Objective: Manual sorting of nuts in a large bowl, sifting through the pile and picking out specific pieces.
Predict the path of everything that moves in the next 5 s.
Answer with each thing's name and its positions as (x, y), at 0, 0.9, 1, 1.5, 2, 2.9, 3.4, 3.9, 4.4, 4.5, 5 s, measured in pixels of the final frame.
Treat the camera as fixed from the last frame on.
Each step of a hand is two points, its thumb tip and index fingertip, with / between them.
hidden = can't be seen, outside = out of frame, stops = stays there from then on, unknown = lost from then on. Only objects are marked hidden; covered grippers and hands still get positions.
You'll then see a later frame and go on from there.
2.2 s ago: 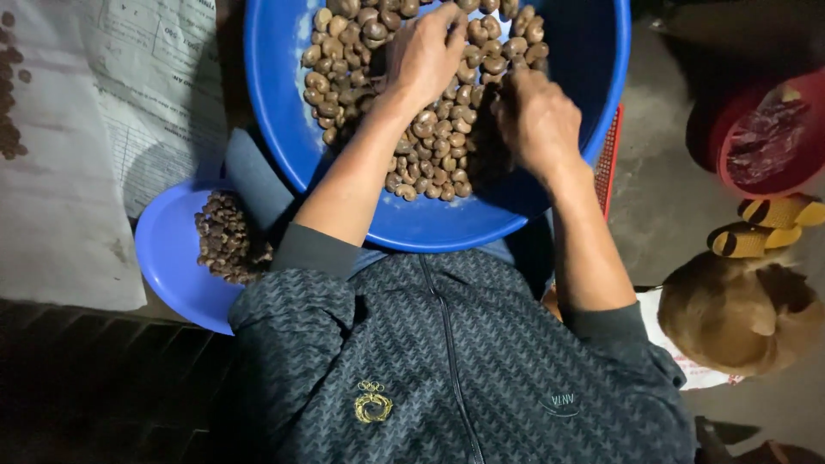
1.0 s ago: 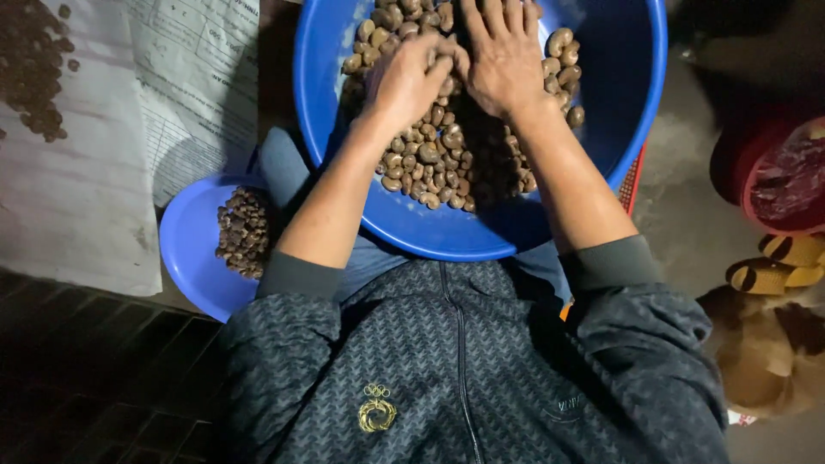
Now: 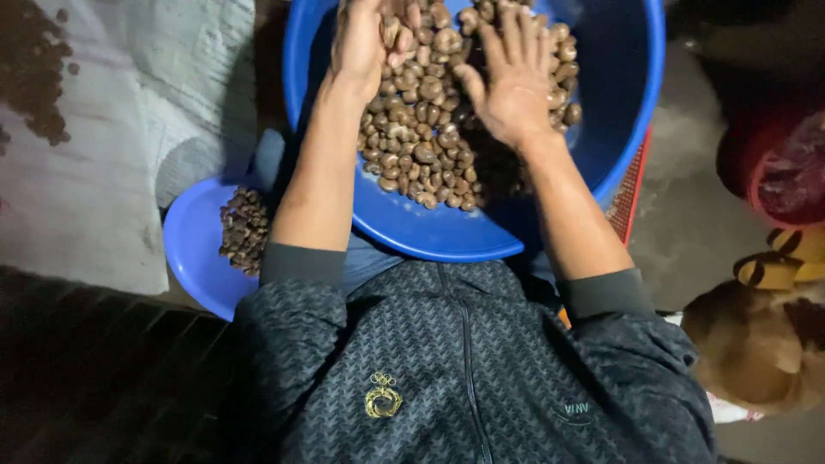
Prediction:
small handful of brown cashew nuts: hidden hidden hidden hidden hidden (543, 100) (529, 109) (485, 138) (480, 151) (495, 152) (514, 154)
left hand: outside/(412, 6) (383, 29)/(376, 12) (386, 27)/(381, 25) (389, 22)/(382, 16) (385, 24)/(391, 3) (372, 76)/(370, 61) (363, 76)/(358, 81) (433, 93)/(429, 97) (424, 104)/(429, 94) (398, 82)/(400, 75) (391, 99)/(405, 91)
right hand: (460, 65)/(485, 20) (474, 111)/(489, 60) (479, 121)/(496, 74) (478, 139)/(479, 112) (451, 63)/(451, 42) (554, 62)/(549, 80) (528, 84)/(524, 77) (507, 92)/(471, 108) (493, 115)/(476, 125) (508, 111)/(498, 133) (520, 121)/(505, 116)

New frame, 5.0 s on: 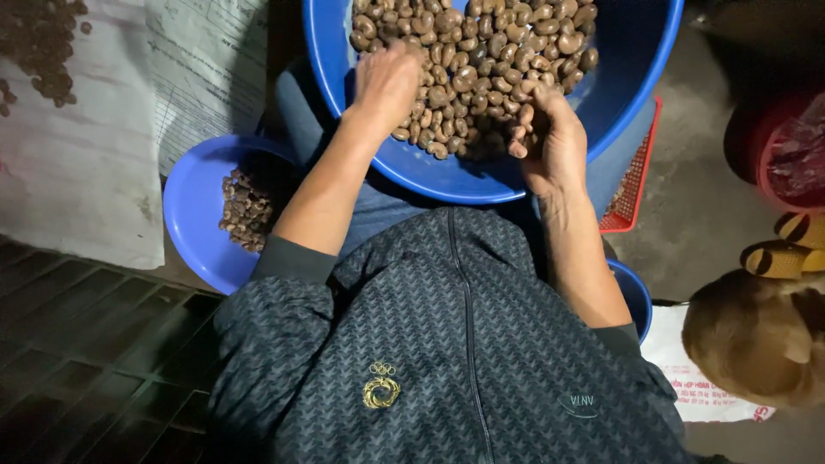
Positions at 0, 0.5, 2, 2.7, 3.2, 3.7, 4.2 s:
small handful of brown cashew nuts: (535, 126) (512, 105) (607, 283) hidden hidden hidden hidden
left hand: (404, 65)/(419, 56) (394, 81)/(398, 61) (406, 99)/(406, 83) (409, 92)/(403, 90) (405, 95)/(400, 90) (405, 98)/(398, 91) (413, 76)/(418, 64)
right hand: (544, 89)/(528, 84) (491, 90)/(483, 84) (603, 264)/(614, 268) unknown

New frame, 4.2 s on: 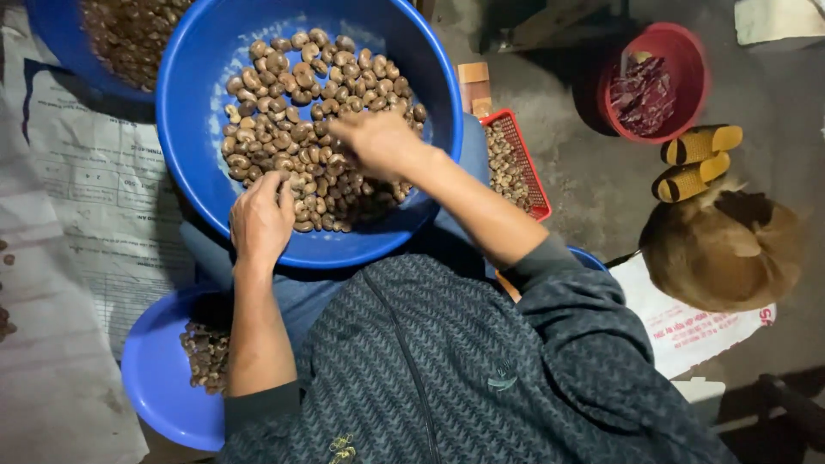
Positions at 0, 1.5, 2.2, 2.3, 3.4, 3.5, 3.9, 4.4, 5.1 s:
dark blue plastic basin of nuts: (309, 120) (272, 145) (267, 144) (260, 149) (268, 136) (266, 131) (103, 198) (44, 243) (87, 234)
pale blemished cashew nut: hidden hidden (315, 150) (320, 150) (341, 188) (341, 188) (341, 188) hidden hidden
left hand: (284, 186)/(284, 176) (208, 208)/(158, 202) (215, 202)/(159, 198) (214, 205)/(155, 201) (299, 237)/(301, 250) (300, 238)/(300, 249) (190, 270)/(191, 265) (167, 271)/(175, 262) (188, 227)/(196, 230)
right hand: (356, 150)/(341, 127) (285, 183)/(259, 169) (321, 146)/(309, 145) (328, 147)/(316, 141) (414, 160)/(430, 140) (414, 161)/(430, 140) (344, 145)/(339, 101) (453, 168)/(480, 136) (471, 173)/(502, 145)

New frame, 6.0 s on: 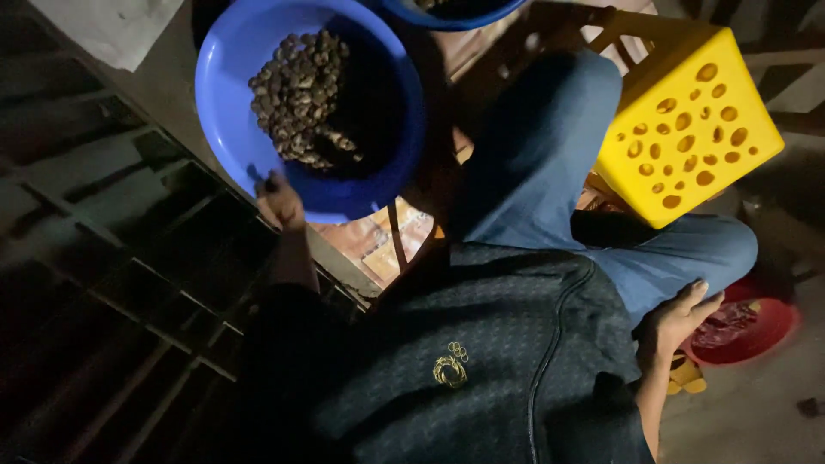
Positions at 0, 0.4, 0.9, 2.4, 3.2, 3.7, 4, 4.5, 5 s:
lavender plastic basin of nuts: (309, 107) (304, 106) (323, 106) outside (792, 120) (795, 108) stops
left hand: (271, 171)/(266, 176) (289, 209)/(294, 205) (310, 197)/(311, 194) (539, 101)/(501, 74) (534, 123)/(514, 122) (452, 39)/(437, 5) (472, 21)/outside outside (596, 55)/(642, 42)
right hand: (703, 285)/(717, 291) (710, 278)/(737, 286) (742, 174)/(757, 149) (701, 224)/(711, 220) (719, 274)/(735, 265) (699, 244)/(696, 238) (692, 242)/(698, 243) (803, 284)/(823, 272) (581, 201)/(597, 175)

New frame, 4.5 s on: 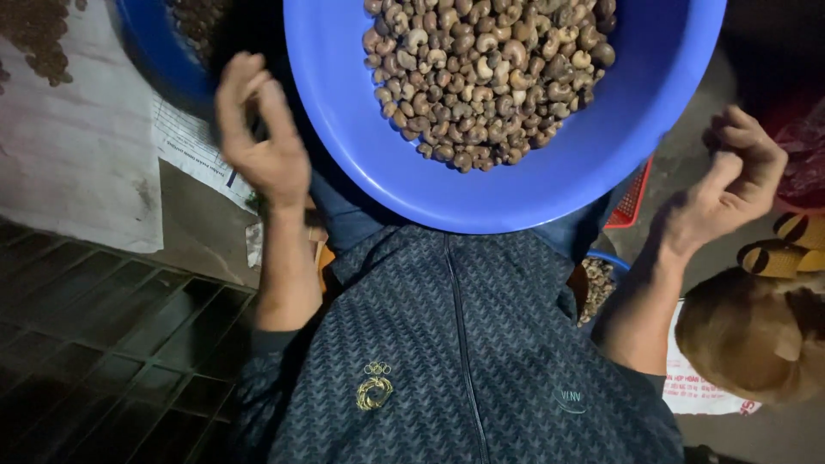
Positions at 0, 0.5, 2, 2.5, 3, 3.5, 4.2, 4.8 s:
handful of mottled cashew nuts: hidden hidden hidden (397, 30) (395, 23) (420, 47) (444, 93) (428, 65)
left hand: (275, 89)/(249, 63) (403, 70)/(432, 34) (398, 45)/(397, 14) (416, 0)/outside outside/(409, 0) (430, 56)/(426, 53) (438, 108)/(438, 106) (449, 42)/(455, 43)
right hand: (723, 151)/(725, 131) (462, 199)/(461, 169) (484, 71)/(485, 47) (512, 49)/(508, 48) (487, 64)/(488, 63) (469, 147)/(455, 123) (508, 116)/(509, 102) (472, 106)/(470, 94)

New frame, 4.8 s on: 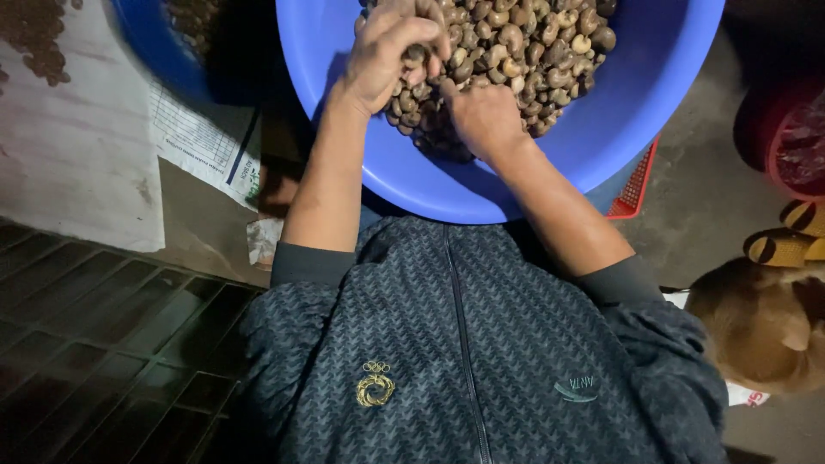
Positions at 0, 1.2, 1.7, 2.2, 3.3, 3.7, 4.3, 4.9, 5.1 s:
handful of mottled cashew nuts: (415, 55) (408, 41) (411, 23) hidden (398, 1) outside hidden hidden hidden
small bunch of dark cashew nuts: hidden hidden hidden hidden hidden hidden hidden (617, 45) (601, 59)
left hand: (436, 32)/(442, 33) (419, 45)/(408, 32) (431, 21)/(437, 11) (458, 1)/outside outside outside (437, 4)/outside outside (444, 13)/outside
right hand: (464, 101)/(461, 89) (503, 43)/(509, 31) (512, 26)/(519, 16) (504, 35)/(519, 12) outside outside outside outside/(624, 11) outside/(610, 22)

